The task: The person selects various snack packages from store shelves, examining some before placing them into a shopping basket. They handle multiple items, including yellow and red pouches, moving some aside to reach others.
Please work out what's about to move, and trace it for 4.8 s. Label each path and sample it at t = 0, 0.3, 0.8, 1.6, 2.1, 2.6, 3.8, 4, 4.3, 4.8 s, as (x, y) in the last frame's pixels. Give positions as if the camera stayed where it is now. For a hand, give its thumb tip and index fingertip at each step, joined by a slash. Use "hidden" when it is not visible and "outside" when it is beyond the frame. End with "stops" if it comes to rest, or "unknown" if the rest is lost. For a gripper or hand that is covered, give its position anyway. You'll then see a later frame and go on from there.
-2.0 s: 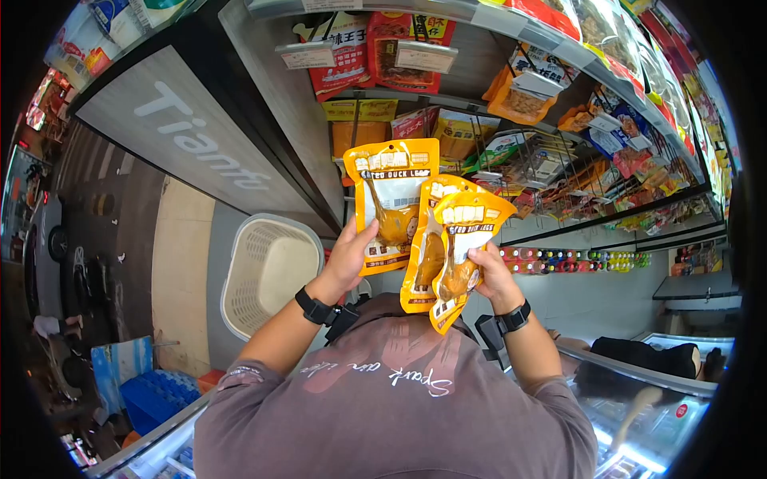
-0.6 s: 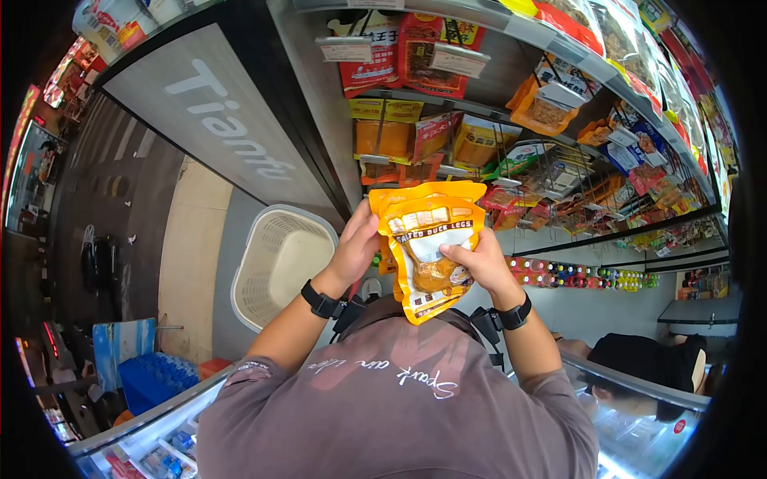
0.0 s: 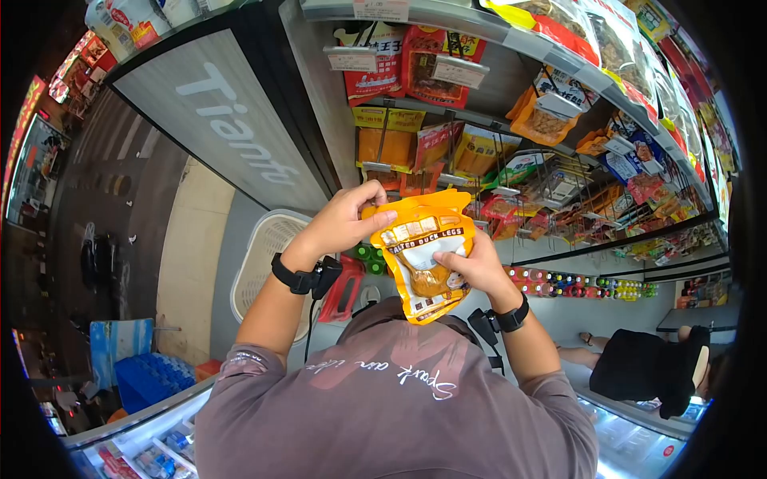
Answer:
orange salted duck leg pouch: (425, 260) (434, 263) (446, 264) (448, 265) (432, 264) (430, 266) (578, 316) (608, 320) (654, 341) (676, 341)
left hand: (391, 216)/(377, 210) (394, 217)/(371, 219) (406, 209)/(381, 217) (425, 209)/(418, 210) (402, 203)/(398, 205) (418, 223)/(412, 228) (594, 288)/(589, 284) (624, 300)/(620, 297) (671, 326)/(668, 325) (686, 321)/(680, 331)
right hand: (437, 257)/(439, 230) (447, 256)/(448, 232) (459, 259)/(459, 232) (460, 261)/(460, 231) (442, 254)/(443, 226) (439, 257)/(439, 243) (578, 327)/(585, 315) (604, 334)/(609, 324) (649, 351)/(648, 348) (674, 347)/(671, 343)

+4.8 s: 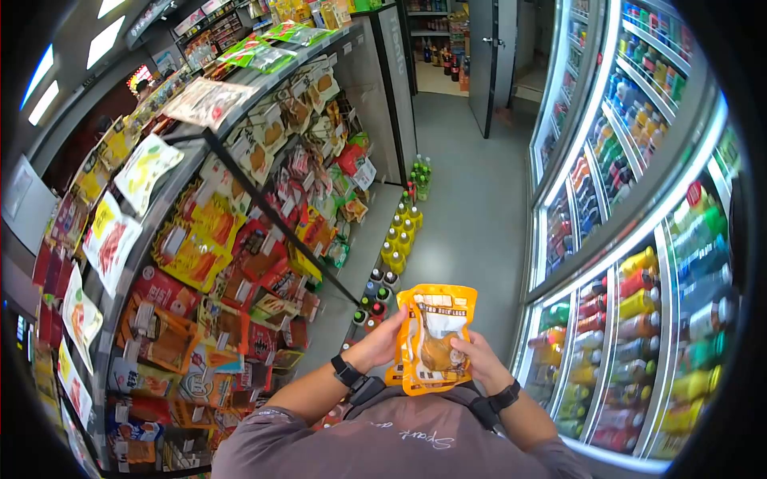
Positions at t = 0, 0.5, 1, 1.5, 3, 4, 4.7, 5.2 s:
orange salted duck leg pouch: (440, 338) (433, 151) (416, 65) (395, 28) (371, 33) (367, 27) stops
orange salted duck leg pouch: hidden (412, 149) (403, 68) (405, 62) (402, 69) (401, 57) (396, 35) (389, 34)
orange salted duck leg pouch: hidden hidden (406, 98) (414, 80) (411, 87) (408, 76) (402, 82) (403, 86)
left hand: (404, 306)/(428, 309) (422, 183)/(425, 179) (405, 101)/(402, 100) (403, 83)/(396, 86) (403, 91)/(395, 95) (402, 77)/(392, 82) (401, 84)/(394, 87) (403, 88)/(395, 91)
right hand: (452, 341)/(445, 332) (448, 176)/(441, 177) (426, 89)/(424, 90) (387, 51)/(386, 51) (361, 47)/(358, 48) (410, 84)/(403, 86) (394, 56)/(393, 55) (388, 53)/(385, 52)

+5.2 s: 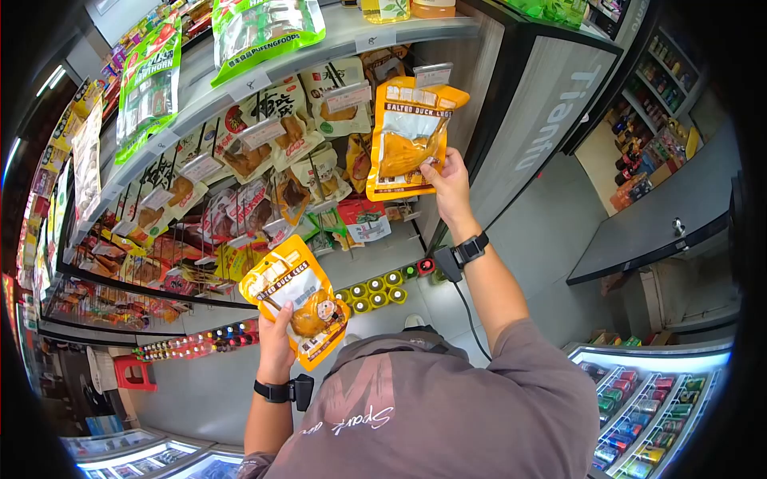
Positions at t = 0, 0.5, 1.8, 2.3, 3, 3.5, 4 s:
orange salted duck leg pouch: (410, 140) (402, 122) (373, 77) (373, 77) (373, 77) hidden hidden
orange salted duck leg pouch: (297, 301) (298, 301) (364, 219) (408, 139) (412, 129) (399, 94) (392, 82)
left hand: (289, 305)/(286, 289) (293, 305)/(290, 289) (313, 284)/(314, 258) (279, 304)/(286, 292) (293, 302)/(298, 291) (303, 305)/(308, 295) (250, 356)/(255, 347)
right hand: (423, 165)/(431, 150) (421, 140)/(426, 129) (391, 229)/(393, 208) (427, 154)/(431, 141) (430, 144)/(433, 131) (412, 103)/(419, 101) (403, 135)/(423, 119)

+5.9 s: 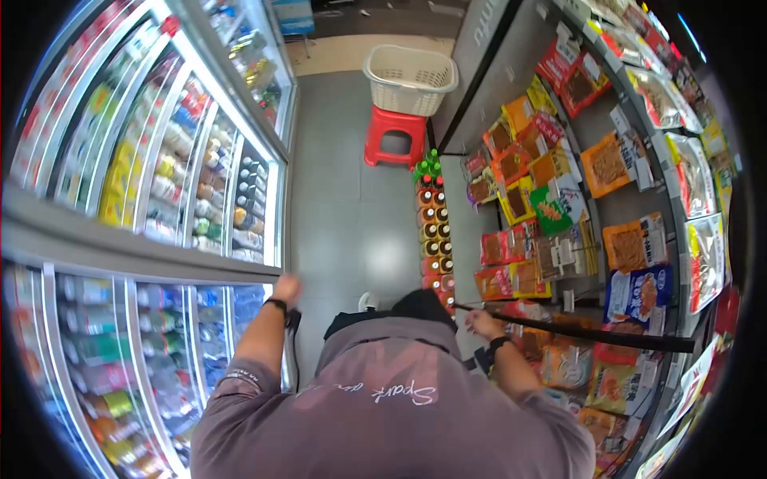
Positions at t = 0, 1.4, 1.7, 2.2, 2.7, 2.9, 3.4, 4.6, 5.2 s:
cream plastic shopping basket: (410, 79) (408, 36) (410, 28) (431, 35) (419, 82) (429, 143) (418, 434) outside outside
left hand: (296, 282)/(297, 284) (370, 56)/(364, 58) (391, 42)/(393, 44) (417, 35)/(422, 42) (444, 66)/(444, 72) (460, 127)/(458, 136) (456, 383)/(449, 388) outside outside
right hand: (466, 319)/(465, 320) (439, 91)/(449, 96) (439, 84)/(451, 94) (408, 63)/(415, 63) (425, 206)/(423, 210) (385, 254)/(387, 254) (339, 375)/(343, 372) outside outside

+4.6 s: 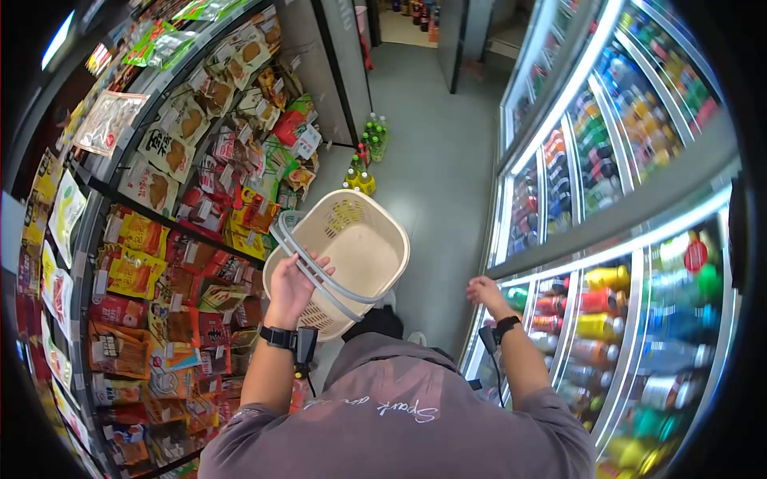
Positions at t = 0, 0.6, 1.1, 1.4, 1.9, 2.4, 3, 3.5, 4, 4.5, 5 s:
cream plastic shopping basket: (339, 261) (299, 135) (305, 104) (311, 102) (314, 104) (313, 105) (313, 108) (313, 117) (303, 126) (297, 131) (287, 135)
bunch of flat yellow snack packets: hidden hidden (287, 79) (287, 79) (285, 74) (300, 73) (311, 81) (322, 80) (334, 82) (313, 97) (311, 156)
left hand: (294, 255)/(308, 250) (287, 138)/(294, 135) (295, 109)/(296, 117) (300, 104)/(301, 116) (306, 106)/(305, 115) (301, 110)/(301, 117) (298, 116)/(297, 121) (298, 125)/(298, 130) (291, 134)/(291, 139) (290, 127)/(290, 131) (282, 128)/(282, 130)
right hand: (472, 284)/(469, 285) (389, 103)/(388, 107) (307, 72)/(303, 70) (282, 67)/(276, 58) (282, 67)/(281, 64) (293, 64)/(291, 61) (308, 59)/(305, 56) (317, 54)/(314, 52) (327, 56)/(325, 55) (306, 63)/(300, 62) (310, 138)/(303, 139)

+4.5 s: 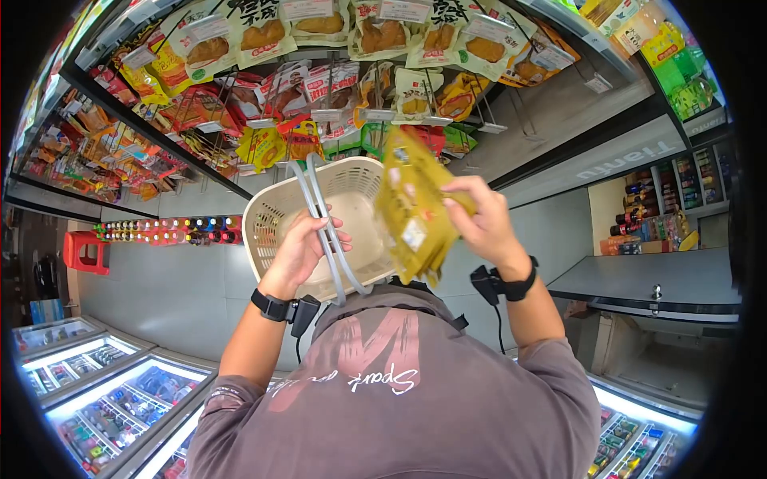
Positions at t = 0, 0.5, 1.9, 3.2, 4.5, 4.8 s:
cream plastic shopping basket: (324, 228) (299, 225) (309, 231) (238, 256) (248, 253) (259, 232)
bunch of flat yellow snack packets: (418, 206) (349, 218) (324, 235) (265, 259) (283, 256) (284, 232)
yellow and red snack pouch: (460, 96) (460, 96) (455, 104) (471, 165) (234, 256) (250, 238)
left hand: (320, 218)/(330, 208) (299, 219)/(313, 205) (238, 252)/(250, 250) (214, 246)/(230, 240) (212, 256)/(231, 249) (203, 250)/(217, 242)
right hand: (451, 201)/(447, 188) (343, 233)/(337, 223) (463, 105)/(467, 99) (493, 161)/(491, 157) (391, 176)/(396, 174) (434, 115)/(448, 104)

